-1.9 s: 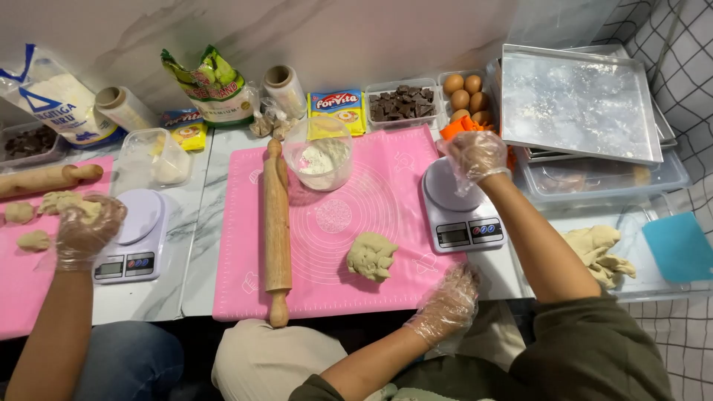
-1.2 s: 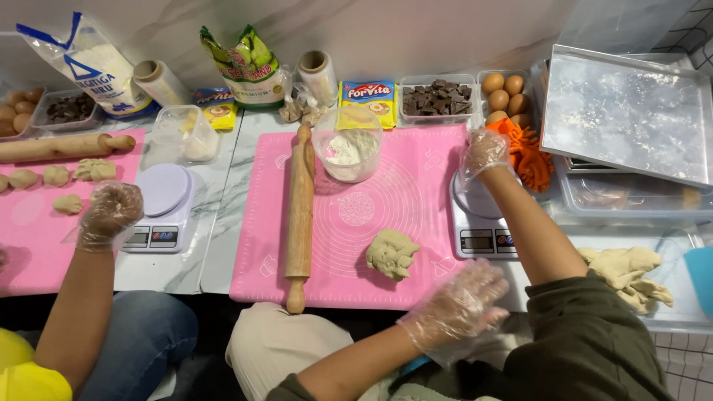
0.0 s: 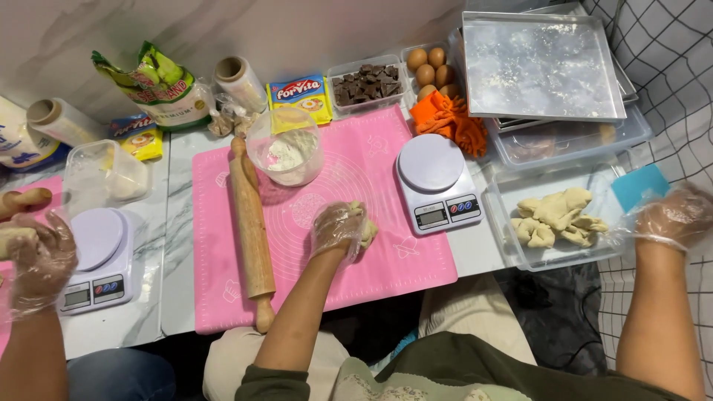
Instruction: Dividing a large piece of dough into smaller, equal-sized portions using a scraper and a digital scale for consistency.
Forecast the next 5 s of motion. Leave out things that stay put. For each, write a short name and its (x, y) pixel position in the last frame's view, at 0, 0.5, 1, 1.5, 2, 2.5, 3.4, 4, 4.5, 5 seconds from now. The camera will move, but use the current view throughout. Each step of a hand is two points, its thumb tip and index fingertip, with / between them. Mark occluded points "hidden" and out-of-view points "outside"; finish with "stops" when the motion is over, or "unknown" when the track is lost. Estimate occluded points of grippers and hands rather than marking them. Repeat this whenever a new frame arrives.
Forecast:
large lump of dough: (356, 226) (354, 231) (348, 217) (344, 211) (313, 217) (331, 229) (325, 222) (249, 208) (308, 208) (330, 220)
blue plastic dough scraper: (642, 189) (641, 192) (651, 181) (441, 201) (387, 214) stops
left hand: (362, 209)/(360, 229) (371, 251)/(335, 198) (371, 231)/(353, 214) (357, 198)/(345, 212) (317, 210)/(331, 214) (322, 220)/(325, 191) (327, 227)/(321, 194) (325, 230)/(318, 218) (325, 207)/(324, 207) (310, 206)/(322, 212)
right hand: (653, 190)/(689, 199) (649, 197)/(668, 204) (658, 184)/(662, 190) (456, 199)/(451, 177) (402, 198)/(401, 187) (308, 133)/(304, 127) (295, 157)/(283, 141) (291, 161)/(289, 154) (310, 159)/(308, 162) (319, 182)/(326, 197)

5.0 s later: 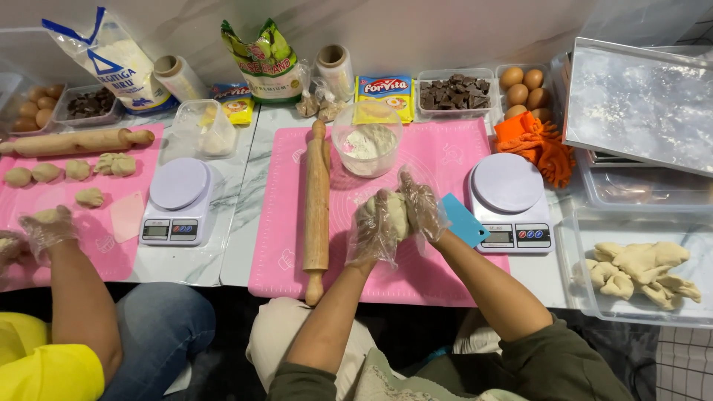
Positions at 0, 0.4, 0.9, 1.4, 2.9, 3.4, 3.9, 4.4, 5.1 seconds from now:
large lump of dough: (391, 216) (385, 200) (387, 229) (396, 227) (396, 220) (391, 205) (381, 228) (387, 231) (387, 201)
left hand: (379, 197)/(388, 206) (405, 230)/(397, 226) (388, 231)/(371, 219) (381, 201)/(379, 210) (386, 209)/(382, 219) (394, 197)/(389, 201) (360, 220)/(347, 213) (380, 197)/(375, 206) (383, 198)/(375, 193)
right hand: (393, 177)/(393, 193) (398, 180)/(402, 202) (402, 207)/(404, 218) (413, 182)/(408, 197) (417, 182)/(420, 189) (407, 164)/(400, 183) (387, 195)/(390, 188) (386, 191)/(387, 201) (403, 184)/(405, 196)

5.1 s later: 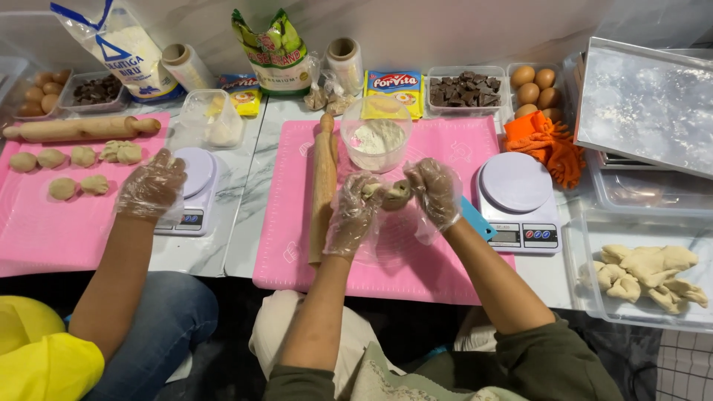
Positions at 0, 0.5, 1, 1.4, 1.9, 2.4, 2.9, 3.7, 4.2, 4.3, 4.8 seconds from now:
large lump of dough: (391, 195) (388, 218) (387, 218) (384, 209) (401, 245) (393, 220) (393, 223) (400, 217) (393, 223) (392, 220) (391, 212)
blue plastic dough scraper: (474, 221) (474, 221) (474, 221) (474, 221) (474, 221) (474, 221) (474, 221) (474, 221) (474, 221) (474, 221) (462, 237)
left hand: (387, 192)/(379, 187) (383, 210)/(370, 203) (379, 214)/(366, 213) (359, 209)/(351, 194) (392, 229)/(376, 233) (379, 217)/(358, 215) (378, 212)/(369, 213) (397, 252)/(379, 206) (393, 228)/(386, 216) (394, 228)/(386, 217) (393, 236)/(367, 216)
right hand: (407, 178)/(408, 191) (381, 197)/(390, 189) (387, 185)/(401, 198) (390, 191)/(398, 202) (411, 255)/(405, 230) (407, 204)/(403, 195) (391, 198)/(389, 184) (418, 209)/(421, 208) (391, 210)/(399, 205) (393, 208)/(401, 207) (423, 195)/(432, 184)

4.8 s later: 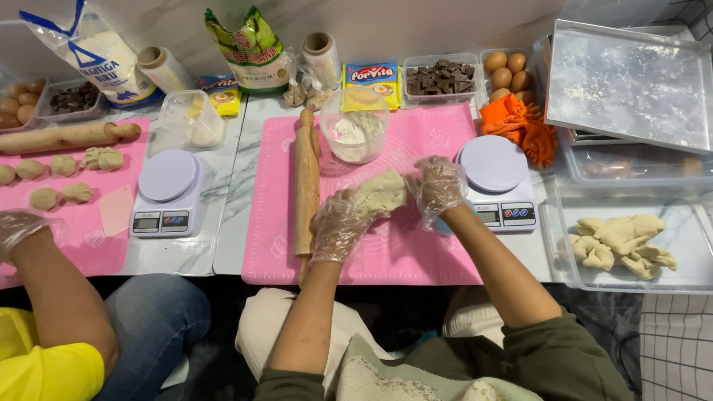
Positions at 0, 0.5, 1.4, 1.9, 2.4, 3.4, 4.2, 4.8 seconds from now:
large lump of dough: (377, 196) (370, 199) (375, 194) (377, 198) (380, 201) (368, 206) (366, 206) (375, 205)
blue plastic dough scraper: (446, 214) (425, 198) (426, 205) (422, 204) (419, 203) (379, 187) (373, 185) (399, 189)
left hand: (380, 219)/(353, 202) (376, 222)/(353, 187) (380, 214)/(360, 185) (382, 217)/(362, 189) (385, 221)/(368, 190) (372, 220)/(367, 199) (367, 215)/(369, 189) (379, 220)/(370, 197)
right hand: (408, 179)/(416, 167) (424, 196)/(432, 164) (503, 232)/(504, 224) (431, 216)/(444, 182) (410, 196)/(420, 187) (380, 182)/(390, 181) (375, 192)/(382, 179) (399, 186)/(409, 163)

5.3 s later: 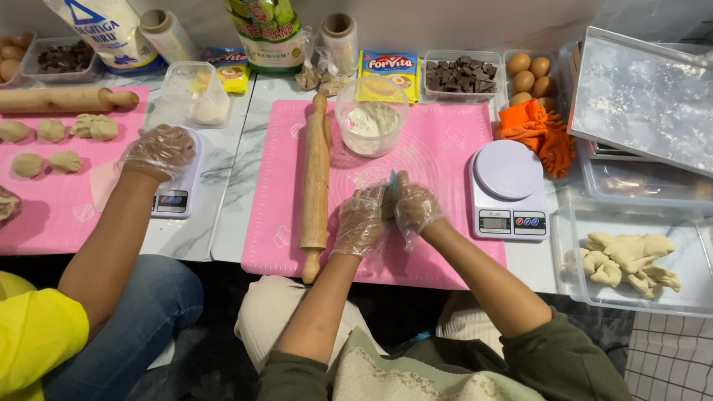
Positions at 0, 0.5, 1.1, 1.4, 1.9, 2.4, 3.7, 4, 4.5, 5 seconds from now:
blue plastic dough scraper: (394, 189) (422, 179) (430, 142) (430, 142) (430, 142) (430, 142) (430, 142) (420, 144) (412, 175) (419, 184)
small piece of dough: hidden hidden (421, 173) (419, 180) (450, 178) (510, 167) stops
left hand: (385, 218)/(381, 196) (393, 221)/(381, 193) (392, 224)/(381, 188) (392, 224)/(380, 188) (395, 224)/(382, 188) (396, 224)/(383, 188) (402, 230)/(382, 177) (395, 229)/(376, 185) (393, 225)/(384, 187) (395, 217)/(384, 185)
right hand: (400, 198)/(403, 175) (446, 185)/(424, 169) (427, 184)/(415, 152) (416, 203)/(409, 169) (443, 188)/(438, 179) (541, 148)/(539, 150) (430, 155)/(425, 150) (426, 162)/(415, 138) (415, 176)/(426, 149) (397, 173)/(413, 172)

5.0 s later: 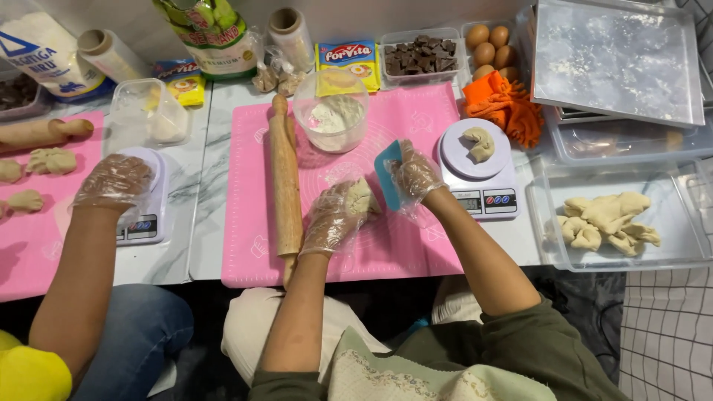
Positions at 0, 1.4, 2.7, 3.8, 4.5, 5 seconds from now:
blue plastic dough scraper: (389, 175) (358, 180) (379, 153) (359, 174) (379, 176) (362, 180)
left hand: (366, 213)/(352, 182) (360, 209)/(353, 193) (368, 211)/(353, 183) (356, 213)/(347, 203) (365, 215)/(351, 187) (361, 222)/(348, 195)
right hand: (365, 168)/(383, 164) (365, 186)/(362, 156) (376, 173)/(379, 155) (374, 188)/(372, 172) (381, 162)/(394, 173) (372, 188)/(377, 176)

